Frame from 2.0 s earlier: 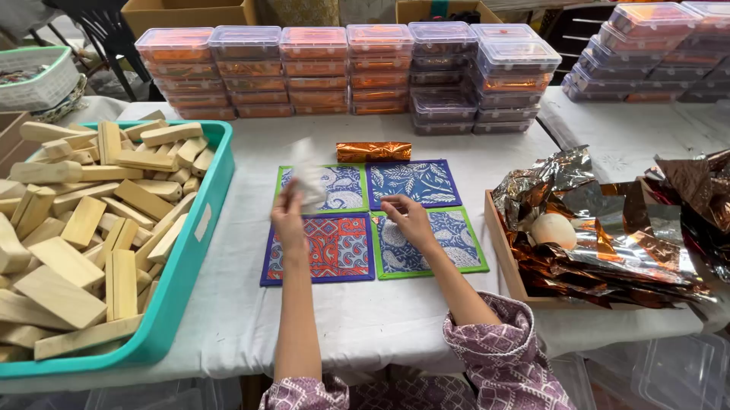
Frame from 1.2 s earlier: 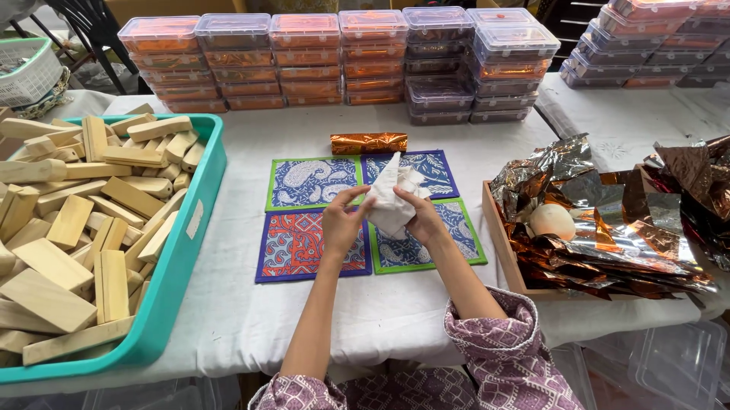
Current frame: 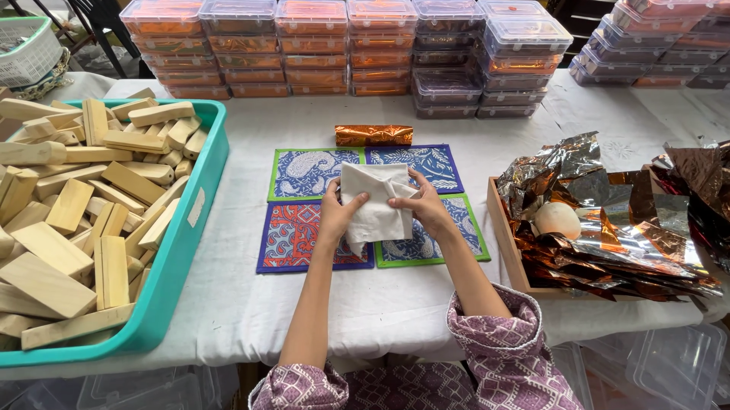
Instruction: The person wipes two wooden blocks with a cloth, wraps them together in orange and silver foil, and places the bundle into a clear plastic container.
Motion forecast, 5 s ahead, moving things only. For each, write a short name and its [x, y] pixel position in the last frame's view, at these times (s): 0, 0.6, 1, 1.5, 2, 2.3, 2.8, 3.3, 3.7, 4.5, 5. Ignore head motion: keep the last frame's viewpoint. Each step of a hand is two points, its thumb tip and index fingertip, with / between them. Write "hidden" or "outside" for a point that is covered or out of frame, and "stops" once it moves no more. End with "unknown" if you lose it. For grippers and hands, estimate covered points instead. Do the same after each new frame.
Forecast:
white cloth: [376, 203] [374, 207] [379, 206] [383, 203] [381, 200] [395, 203] [383, 201] [378, 193] [377, 204] [367, 198] [419, 192]
left hand: [369, 195]/[350, 178] [370, 188]/[356, 179] [368, 184]/[367, 176] [357, 187]/[355, 177] [359, 193]/[357, 186] [363, 191]/[359, 168] [341, 177]/[354, 171] [359, 187]/[349, 167] [368, 188]/[351, 167] [376, 192]/[374, 185] [376, 192]/[380, 188]
right hand: [389, 203]/[406, 170] [386, 186]/[380, 177] [389, 186]/[388, 179] [396, 191]/[388, 196] [395, 203]/[396, 188] [407, 188]/[402, 184] [395, 197]/[393, 188] [402, 190]/[402, 185] [399, 185]/[395, 185] [396, 186]/[371, 187] [449, 178]/[419, 169]

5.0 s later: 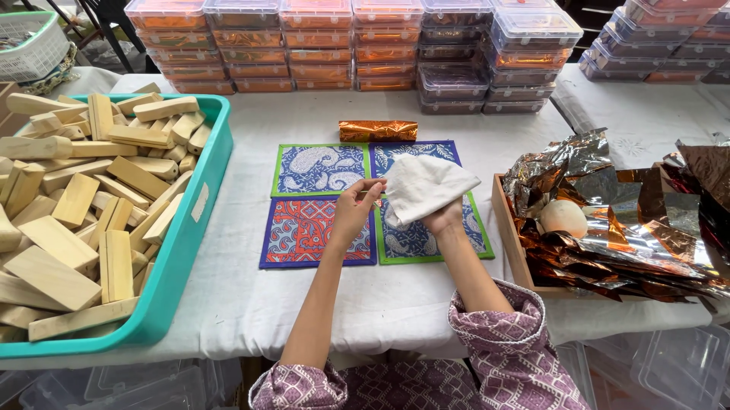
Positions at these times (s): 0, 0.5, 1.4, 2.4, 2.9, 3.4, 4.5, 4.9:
white cloth: [424, 186] [428, 182] [426, 187] [432, 188] [431, 193] [433, 195] [422, 189] [447, 184]
pale wooden block: hidden hidden hidden hidden hidden hidden [363, 179] [436, 188]
pale wooden block: hidden hidden hidden hidden outside [40, 144] [343, 152] [408, 200]
left hand: [382, 185]/[386, 182] [300, 193]/[297, 183] [70, 199]/[50, 199] [8, 197]/outside outside [68, 161]/[24, 146] [359, 132]/[346, 141] [429, 199]/[404, 176]
right hand: [454, 173]/[425, 163] [460, 169]/[432, 161] [456, 168]/[433, 164] [465, 172]/[438, 164] [463, 175]/[438, 167] [466, 177]/[444, 170] [459, 172]/[427, 163] [449, 173]/[435, 169]

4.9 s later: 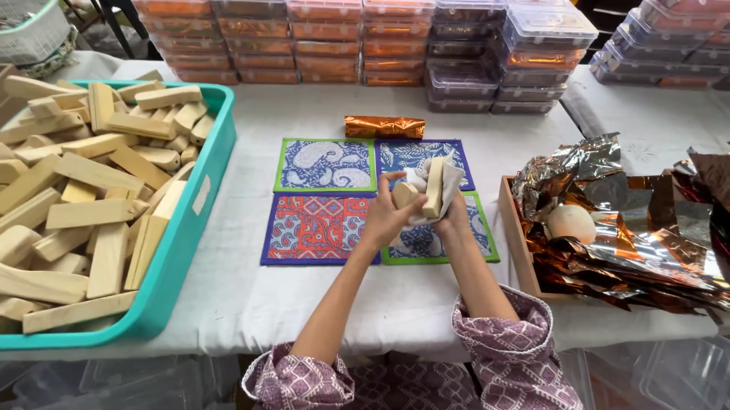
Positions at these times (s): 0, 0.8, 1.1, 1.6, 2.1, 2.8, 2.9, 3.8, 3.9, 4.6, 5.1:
white cloth: [445, 184] [432, 181] [420, 184] [409, 194] [451, 182] [425, 168] [437, 167] [423, 158] [429, 160] [440, 165] [427, 167]
pale wooden block: [433, 188] [425, 175] [411, 157] [392, 190] [443, 208] [433, 193] [432, 190] [430, 186] [430, 187] [414, 182] [431, 181]
pale wooden block: [405, 198] [407, 197] [396, 192] [357, 211] stops
left hand: [426, 198]/[403, 175] [433, 209]/[409, 187] [418, 196]/[384, 176] [390, 176]/[396, 175] [440, 226]/[426, 183] [439, 228]/[405, 165] [435, 222]/[399, 162] [433, 221]/[421, 175] [432, 223]/[432, 189] [396, 182]/[385, 166] [431, 213]/[426, 187]
right hand: [447, 174]/[434, 169] [436, 168]/[422, 164] [427, 169]/[419, 165] [416, 172]/[410, 183] [478, 167]/[457, 165] [450, 171]/[428, 168] [450, 170]/[430, 167] [440, 173]/[429, 168] [441, 174]/[433, 167] [458, 166]/[438, 155] [446, 164]/[427, 159]

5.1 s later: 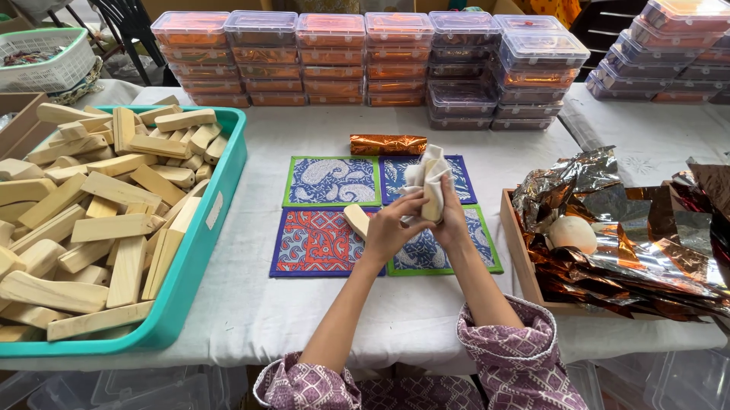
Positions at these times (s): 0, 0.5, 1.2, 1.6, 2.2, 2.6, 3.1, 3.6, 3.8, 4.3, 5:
white cloth: [428, 180] [408, 194] [448, 175] [423, 177] [423, 191] [438, 187] [429, 190] [403, 201] [422, 184] [417, 191] [419, 198]
pale wooden block: [432, 194] [391, 186] [439, 202] [426, 206] [412, 204] [426, 202] [418, 197] [383, 212] [388, 219] stops
pale wooden block: [358, 222] [358, 222] [358, 222] [358, 222] [358, 222] [358, 222] [358, 222] [370, 237] [365, 236] [380, 185] [409, 204]
left hand: [432, 225]/[427, 199] [413, 214]/[370, 162] [442, 233]/[413, 177] [432, 225]/[397, 172] [390, 189]/[385, 180] [418, 205]/[413, 190] [429, 216]/[409, 180] [378, 214]/[358, 197] [368, 218]/[357, 202] [365, 182]/[349, 181] [425, 219]/[396, 172]
right hand: [447, 177]/[428, 173] [412, 190]/[406, 192] [467, 181]/[441, 177] [439, 180]/[427, 177] [444, 183]/[425, 190] [457, 186]/[444, 177] [439, 187]/[419, 183] [413, 197]/[415, 190] [438, 178]/[428, 180] [436, 182]/[413, 178] [426, 186]/[414, 180]

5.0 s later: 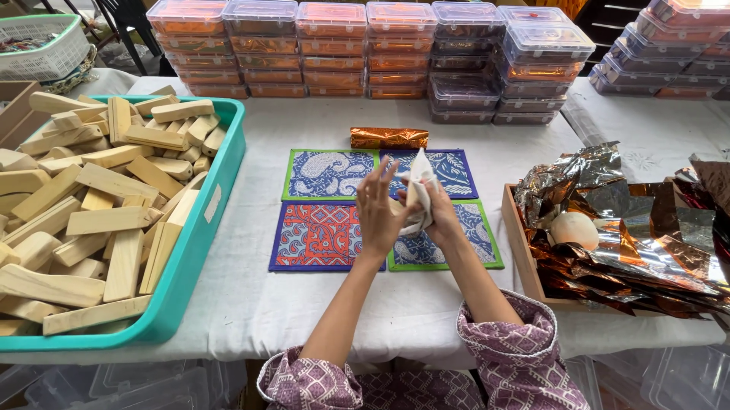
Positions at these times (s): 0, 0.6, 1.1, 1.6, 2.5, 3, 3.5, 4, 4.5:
white cloth: [419, 191] [416, 204] [414, 194] [419, 201] [427, 200] [424, 197] [420, 210] [433, 195] [419, 200]
pale wooden block: [409, 197] [398, 191] [391, 190] [424, 197] [411, 201] [424, 207] [401, 196] [420, 200] [420, 202]
left hand: [424, 213]/[396, 165] [400, 194]/[384, 161] [401, 190]/[383, 186] [426, 218]/[398, 172] [412, 203]/[395, 203] [434, 226]/[417, 194] [410, 203]/[384, 165] [414, 198]/[407, 191] [432, 221]/[397, 170]
right hand: [425, 179]/[414, 174] [423, 180]/[411, 185] [433, 176]/[413, 182] [440, 180]/[428, 172] [450, 171]/[436, 178] [441, 179]/[421, 181] [427, 181]/[413, 191] [454, 172]/[443, 175] [434, 179]/[414, 177]

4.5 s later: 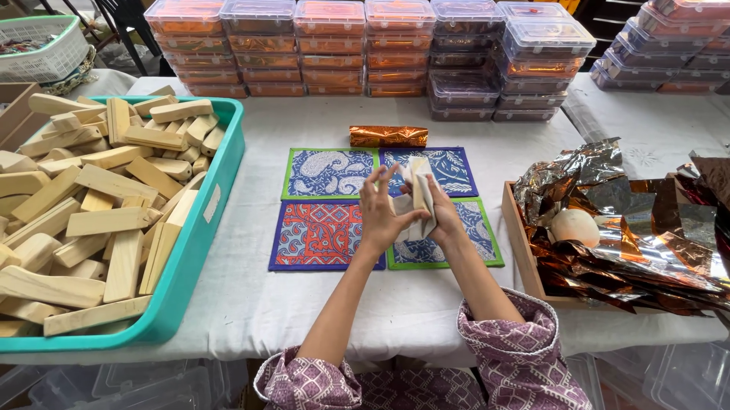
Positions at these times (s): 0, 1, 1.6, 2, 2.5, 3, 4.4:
white cloth: [419, 196] [436, 193] [431, 181] [434, 174] [442, 185] [417, 196] [487, 205]
pale wooden block: [390, 208] [390, 208] [388, 212] [382, 192] [421, 201] [412, 171] [366, 185]
pale wooden block: [419, 197] [431, 204] [421, 164] [407, 200] stops
left hand: [432, 217]/[395, 166] [438, 227]/[416, 173] [408, 235]/[405, 207] [386, 182]/[373, 175] [415, 198]/[416, 186] [428, 210]/[386, 161] [375, 179]/[359, 159]
right hand: [433, 175]/[413, 174] [459, 177]/[432, 176] [433, 170]/[432, 172] [448, 169]/[432, 178] [452, 167]/[444, 164] [429, 174]/[413, 170] [444, 182]/[461, 164]

